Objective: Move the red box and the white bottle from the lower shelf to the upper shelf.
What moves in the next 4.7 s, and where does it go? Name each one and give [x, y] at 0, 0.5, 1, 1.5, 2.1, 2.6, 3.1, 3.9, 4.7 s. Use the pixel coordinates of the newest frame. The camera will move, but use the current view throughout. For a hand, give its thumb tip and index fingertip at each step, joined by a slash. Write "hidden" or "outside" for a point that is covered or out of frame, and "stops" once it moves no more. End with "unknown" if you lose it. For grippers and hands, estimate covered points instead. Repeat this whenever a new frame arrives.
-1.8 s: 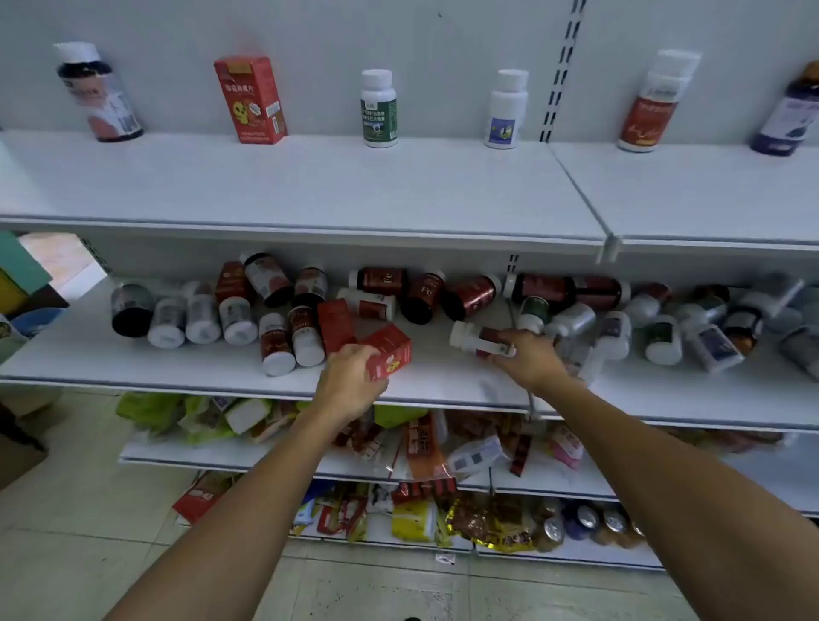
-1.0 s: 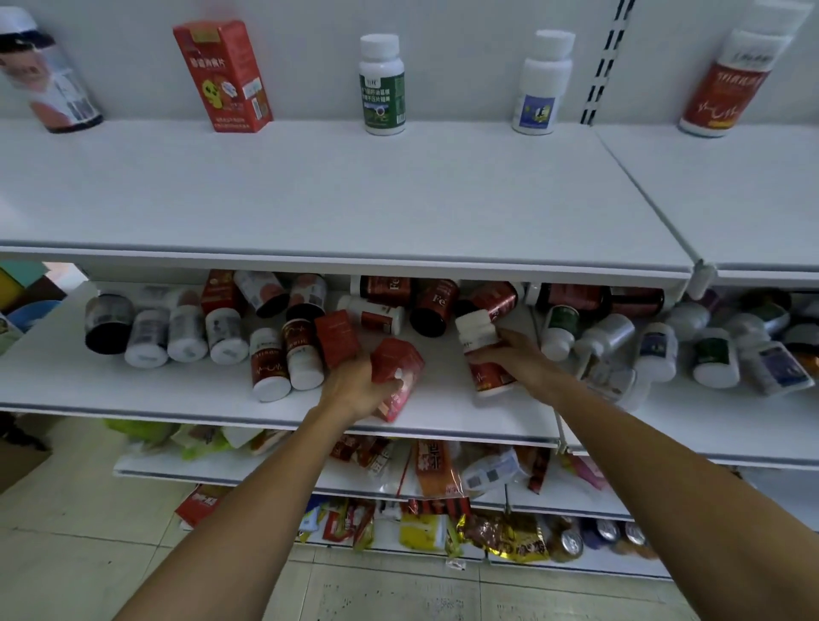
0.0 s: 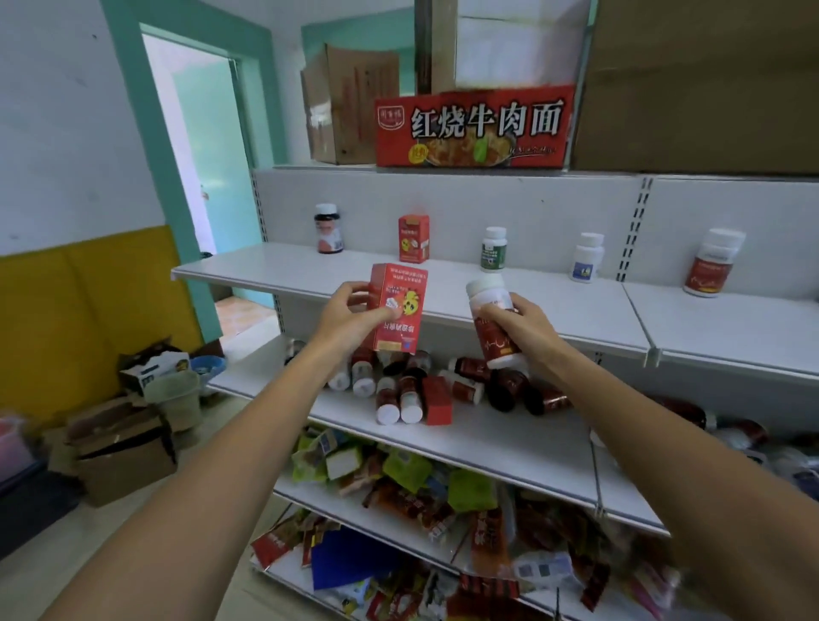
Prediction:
red carton with yellow cartoon: [398, 307] [411, 246] stops
white bottle with red label: [494, 323] [493, 253] [519, 255] [664, 268] [811, 302] [790, 292] [775, 272] stops
left hand: [399, 307]/[377, 286] [407, 244]/[392, 226] [408, 251]/[388, 233] [569, 253]/[572, 245] [688, 310]/[693, 306] [700, 309]/[705, 306] [726, 305]/[724, 301] [723, 316]/[716, 310] [732, 327]/[730, 316]
right hand: [475, 311]/[480, 307] [477, 245]/[484, 241] [505, 249]/[518, 245] [655, 259]/[681, 240] [807, 281]/outside [776, 276]/[812, 262] [764, 261]/[791, 242] [756, 285]/[782, 265] [795, 286]/outside

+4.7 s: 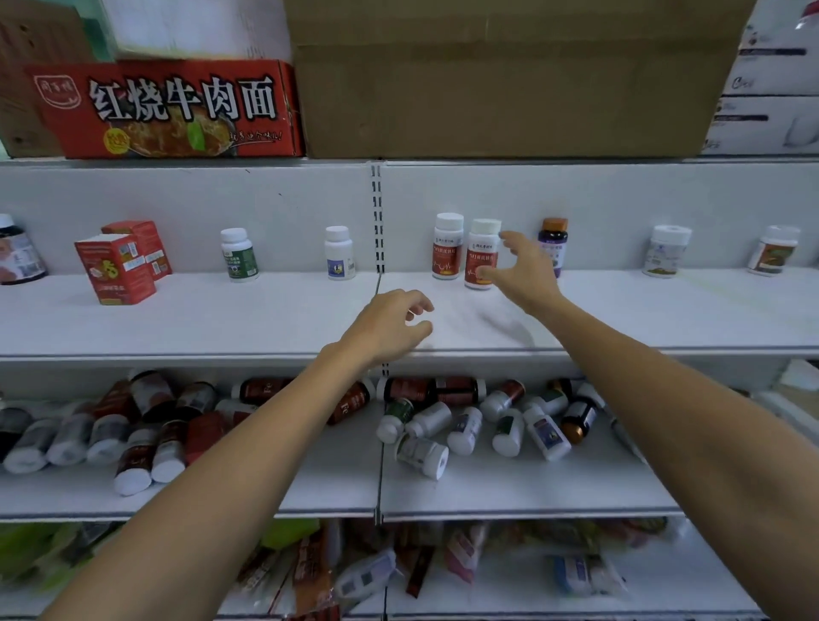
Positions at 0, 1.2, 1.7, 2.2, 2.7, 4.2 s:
white jar with gold-trimmed label: [422, 456] [422, 456] [429, 463] [418, 456] [356, 464] [261, 280]
white bottle with blue label: [465, 430] [465, 430] [465, 430] [460, 425] [420, 440] [338, 267]
left hand: [428, 319]/[432, 306] [384, 474]/[390, 454] [424, 454]/[428, 442] [429, 467]/[411, 435] [365, 468]/[358, 449] [271, 279]/[252, 268]
right hand: [481, 268]/[501, 231] [488, 446]/[499, 425] [470, 429]/[478, 429] [449, 424]/[458, 400] [409, 426]/[421, 403] [318, 279]/[334, 240]

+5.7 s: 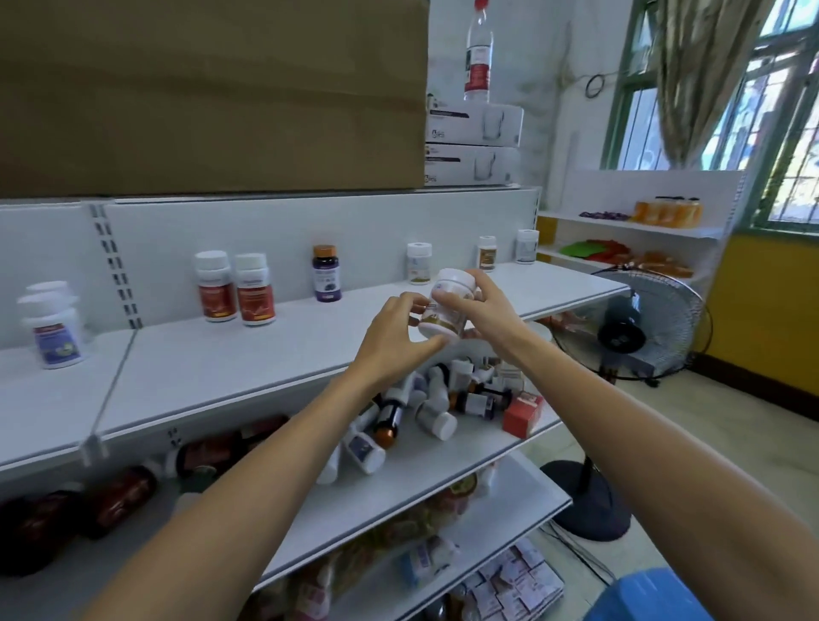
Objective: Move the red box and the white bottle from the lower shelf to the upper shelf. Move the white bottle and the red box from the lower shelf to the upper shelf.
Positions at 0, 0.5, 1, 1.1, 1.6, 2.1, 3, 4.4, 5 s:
white jar with gold-trimmed label: [447, 305] [475, 264] [449, 263] stops
white jar with gold-trimmed label: [436, 420] [436, 420] [436, 420] [436, 420] [436, 420] [436, 420] [434, 417] outside outside
red carton with yellow cartoon: [522, 414] [522, 414] [522, 414] [522, 414] [522, 414] [522, 414] [516, 417] outside outside
left hand: [447, 331]/[432, 301] [457, 287]/[452, 280] [461, 301]/[450, 296] [462, 300]/[450, 294] [471, 304]/[462, 292] [503, 369]/[500, 359] [460, 418]/[435, 399] outside unknown
right hand: [435, 291]/[447, 280] [469, 262]/[476, 244] [449, 266]/[452, 243] [452, 265]/[454, 246] [478, 268]/[480, 254] [541, 326]/[542, 320] [529, 430]/[507, 393] outside outside

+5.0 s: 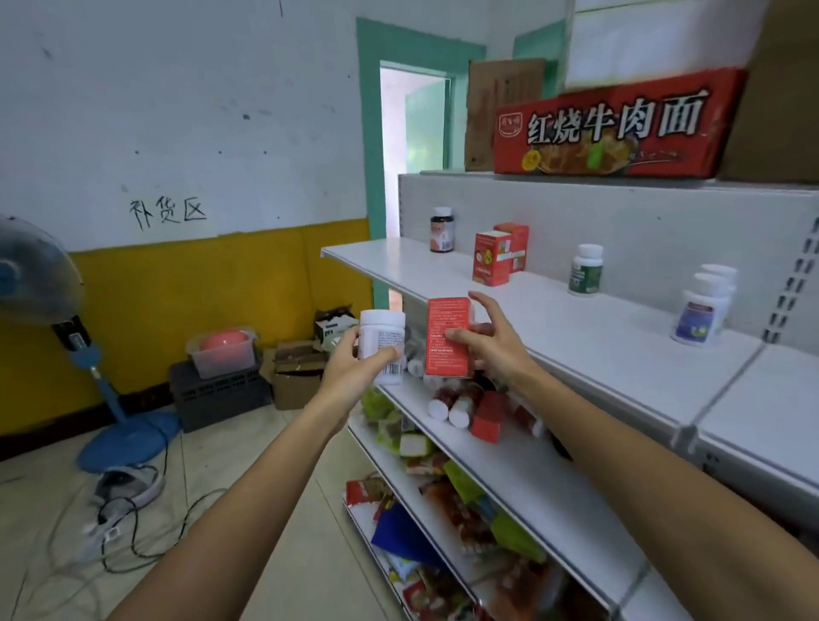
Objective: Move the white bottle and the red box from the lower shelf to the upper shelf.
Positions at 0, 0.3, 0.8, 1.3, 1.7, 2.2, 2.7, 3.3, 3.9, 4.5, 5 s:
white jar with gold-trimmed label: [381, 346] [420, 282] [462, 261] [456, 253] [500, 264] [597, 277] [671, 305] outside hidden hidden hidden
red carton with yellow cartoon: [449, 337] [462, 269] [525, 259] [518, 252] stops
left hand: [400, 348]/[386, 331] [432, 278]/[419, 267] [469, 258]/[459, 245] [464, 264]/[443, 238] [500, 281]/[494, 240] [592, 302]/[589, 247] [663, 324]/[656, 290] outside outside unknown
right hand: [445, 331]/[462, 295] [456, 264]/[475, 240] [511, 261]/[537, 236] [518, 235]/[531, 212] [522, 252]/[517, 251] [582, 265]/[601, 255] [670, 307]/[692, 289] outside unknown

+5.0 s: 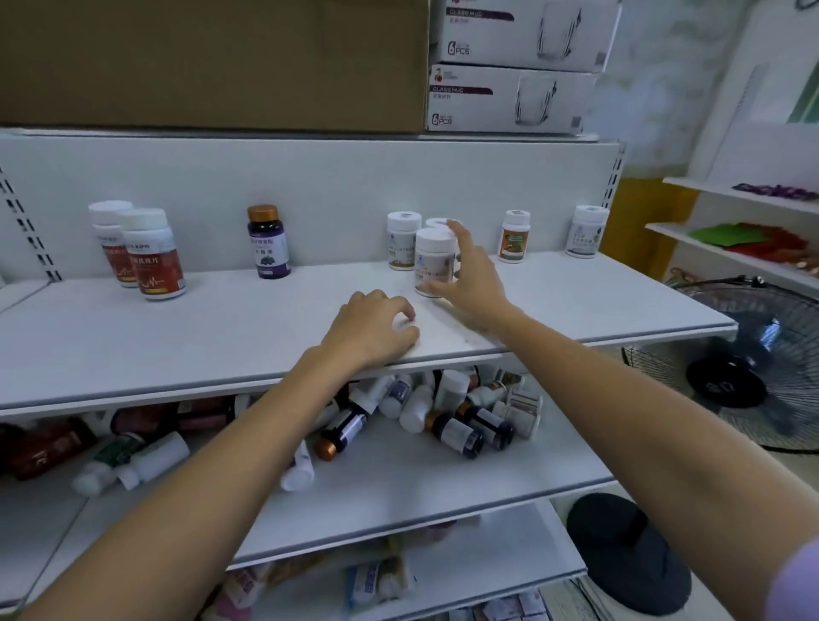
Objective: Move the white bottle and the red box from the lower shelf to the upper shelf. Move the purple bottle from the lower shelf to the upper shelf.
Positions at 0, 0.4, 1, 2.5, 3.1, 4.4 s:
purple bottle with copper cap: [454, 434] [454, 434] [454, 434] [252, 531] [151, 347] [265, 261]
purple bottle with copper cap: [486, 424] [486, 424] [486, 424] [346, 486] [244, 292] [303, 244]
left hand: [414, 323]/[413, 309] [441, 353]/[450, 330] [448, 477]/[446, 444] [290, 553]/[271, 536] [192, 355]/[154, 330] [252, 302]/[231, 273]
right hand: [419, 284]/[444, 223] [512, 296]/[526, 270] [537, 444]/[538, 430] [319, 500]/[322, 475] [208, 304]/[226, 260] [310, 272]/[343, 229]

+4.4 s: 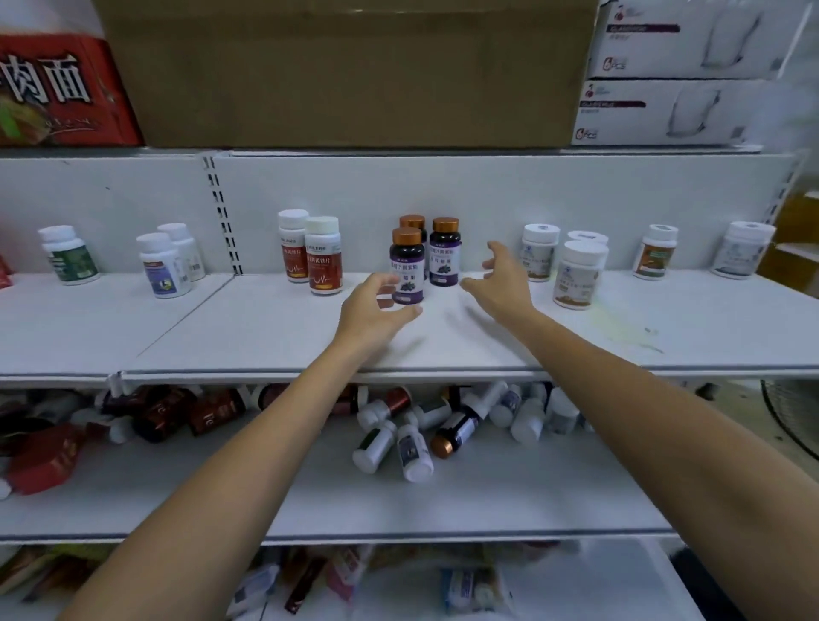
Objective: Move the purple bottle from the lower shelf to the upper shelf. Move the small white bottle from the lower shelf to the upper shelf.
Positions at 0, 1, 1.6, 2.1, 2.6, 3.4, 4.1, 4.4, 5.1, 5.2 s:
purple bottle with copper cap: [407, 266] [388, 262] stops
small white bottle with orange-green label: hidden [632, 428] [616, 412] [607, 438] [599, 464] [632, 436] [727, 282] [699, 273] [663, 263] [663, 263]
small white bottle with orange-green label: [645, 449] [645, 449] [649, 444] [656, 461] [669, 476] [717, 459] [814, 283] [766, 262] [715, 260] [713, 259]
left hand: [421, 302]/[399, 276] [609, 451]/[611, 433] [615, 419]/[607, 393] [590, 447]/[593, 423] [618, 480]/[603, 451] [649, 458]/[611, 388] [774, 318]/[720, 260] [743, 283]/[687, 242] [689, 288]/[653, 250] [692, 288]/[652, 251]
right hand: [460, 278]/[490, 240] [715, 440]/[720, 430] [647, 433]/[652, 438] [651, 467]/[647, 441] [655, 489]/[655, 458] [716, 427]/[698, 420] [780, 292]/[796, 243] [763, 259]/[753, 227] [697, 272]/[707, 235] [694, 273]/[705, 234]

